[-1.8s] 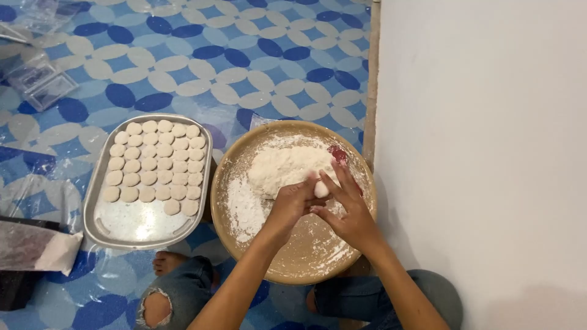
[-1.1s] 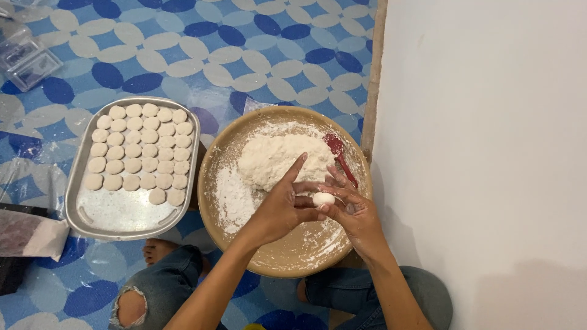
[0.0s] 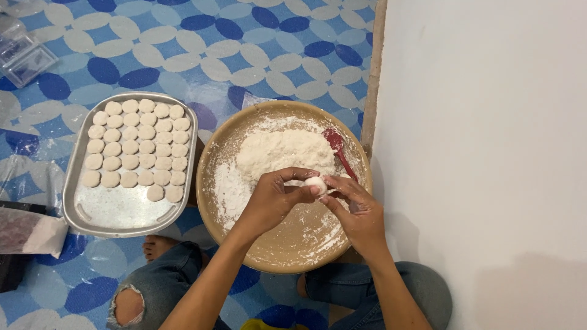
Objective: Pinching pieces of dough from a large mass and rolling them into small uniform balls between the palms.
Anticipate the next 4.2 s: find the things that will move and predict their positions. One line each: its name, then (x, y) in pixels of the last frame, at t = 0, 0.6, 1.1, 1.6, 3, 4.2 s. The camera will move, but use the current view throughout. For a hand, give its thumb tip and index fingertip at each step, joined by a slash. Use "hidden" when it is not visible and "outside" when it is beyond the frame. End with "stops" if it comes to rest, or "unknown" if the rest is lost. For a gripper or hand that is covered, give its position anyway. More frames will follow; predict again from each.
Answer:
small white dough ball: (316, 186) (313, 187) (291, 161) hidden (292, 178) (270, 216)
small white dough scrap: hidden hidden (369, 173) hidden hidden (340, 190)
left hand: (321, 191)/(318, 175) (321, 193)/(321, 174) (289, 157)/(293, 150) (282, 157)/(285, 144) (289, 158)/(293, 143) (233, 161)/(297, 156)
right hand: (321, 199)/(326, 180) (320, 198)/(322, 185) (372, 177)/(380, 159) (328, 178)/(330, 172) (346, 163)/(365, 149) (294, 244)/(275, 163)

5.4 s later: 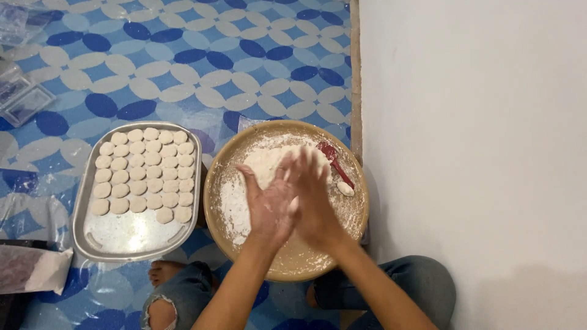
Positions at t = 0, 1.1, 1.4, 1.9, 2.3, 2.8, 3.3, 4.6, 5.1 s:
small white dough ball: (293, 205) (287, 215) (296, 209) (309, 201) (318, 195) (306, 188) (327, 192) (325, 221) (341, 224)
left hand: (233, 164)/(287, 150) (234, 165)/(282, 147) (259, 241)/(264, 174) (246, 169)/(299, 161) (311, 189)/(311, 171) (288, 171)/(305, 176) (310, 181)/(313, 174) (287, 189)/(331, 183) (316, 188)/(365, 202)
right hand: (288, 191)/(290, 151) (280, 241)/(273, 167) (281, 221)/(274, 155) (268, 299)/(248, 205) (341, 167)/(340, 124) (300, 219)/(301, 178) (319, 205)/(323, 182) (377, 227)/(325, 184) (344, 211)/(356, 161)

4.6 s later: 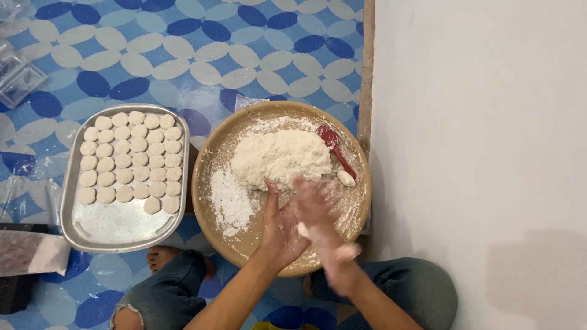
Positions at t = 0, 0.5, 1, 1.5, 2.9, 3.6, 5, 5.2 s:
small white dough ball: (304, 230) (325, 230) hidden hidden hidden hidden hidden hidden
left hand: (268, 186)/(319, 180) (300, 187)/(355, 206) (255, 260)/(266, 183) (282, 230)/(275, 188) (241, 177)/(234, 164) (257, 212)/(231, 195) (269, 241)/(258, 209) (261, 228)/(240, 199)
right hand: (357, 252)/(299, 193) (321, 225)/(342, 163) (262, 256)/(266, 177) (240, 298)/(232, 223) (345, 179)/(324, 151) (352, 183)/(339, 153) (333, 185)/(333, 158) (330, 187)/(332, 159)

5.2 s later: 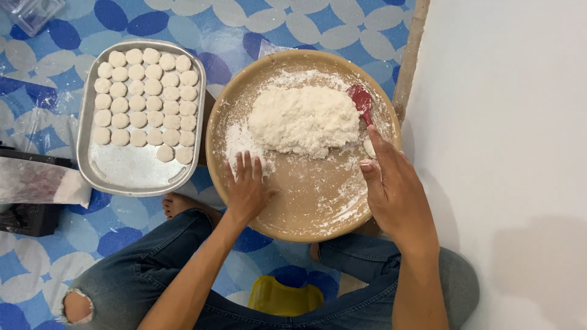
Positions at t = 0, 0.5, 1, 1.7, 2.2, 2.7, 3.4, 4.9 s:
small white dough ball: hidden hidden hidden hidden (295, 161) (297, 162) hidden (284, 169)
left hand: (277, 191)/(257, 158) (291, 197)/(276, 164) (275, 178)/(277, 158) (265, 184)/(271, 166) (287, 155)/(297, 151) (300, 162)/(306, 147) (258, 154)/(252, 142) (298, 200)/(301, 177)
right hand: (363, 162)/(368, 128) (360, 161)/(365, 129) (362, 162)/(367, 130) (348, 162)/(362, 132) (308, 189)/(315, 151) (293, 194)/(300, 143) (329, 167)/(357, 119) (339, 174)/(355, 137)

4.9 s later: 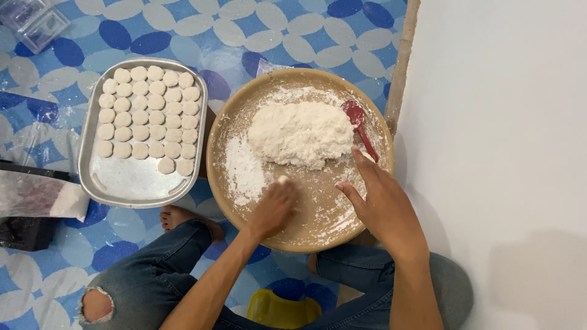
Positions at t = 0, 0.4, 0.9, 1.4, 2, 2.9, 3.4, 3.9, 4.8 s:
small white dough ball: (283, 180) (287, 182) (295, 175) (309, 164) (319, 181) (322, 179) (322, 181) (322, 172) (317, 173)
left hand: (296, 210)/(299, 188) (306, 213)/(306, 186) (291, 193)/(299, 183) (315, 171)/(313, 152) (326, 192)/(316, 155) (328, 191)/(311, 147) (327, 193)/(311, 153) (319, 181)/(315, 155) (313, 176)/(314, 161)
right hand: (337, 182)/(351, 147) (340, 182)/(356, 150) (342, 184)/(357, 153) (319, 200)/(320, 155) (312, 191)/(318, 169) (319, 193)/(330, 152) (319, 187)/(326, 167) (321, 185)/(330, 160) (319, 188)/(324, 161)

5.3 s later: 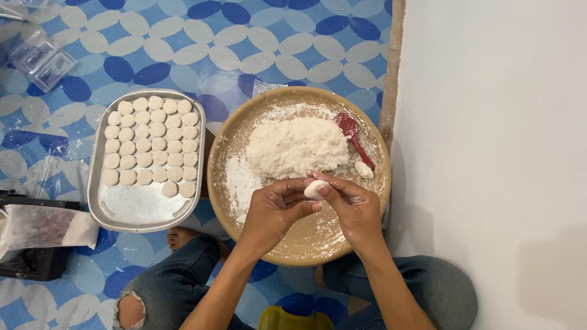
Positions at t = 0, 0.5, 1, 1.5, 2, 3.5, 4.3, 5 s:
left hand: (323, 210)/(316, 184) (307, 188)/(312, 179) (316, 201)/(310, 177) (324, 207)/(319, 184) (305, 183)/(313, 170) (318, 192)/(310, 176) (311, 192)/(306, 176) (314, 200)/(306, 177)

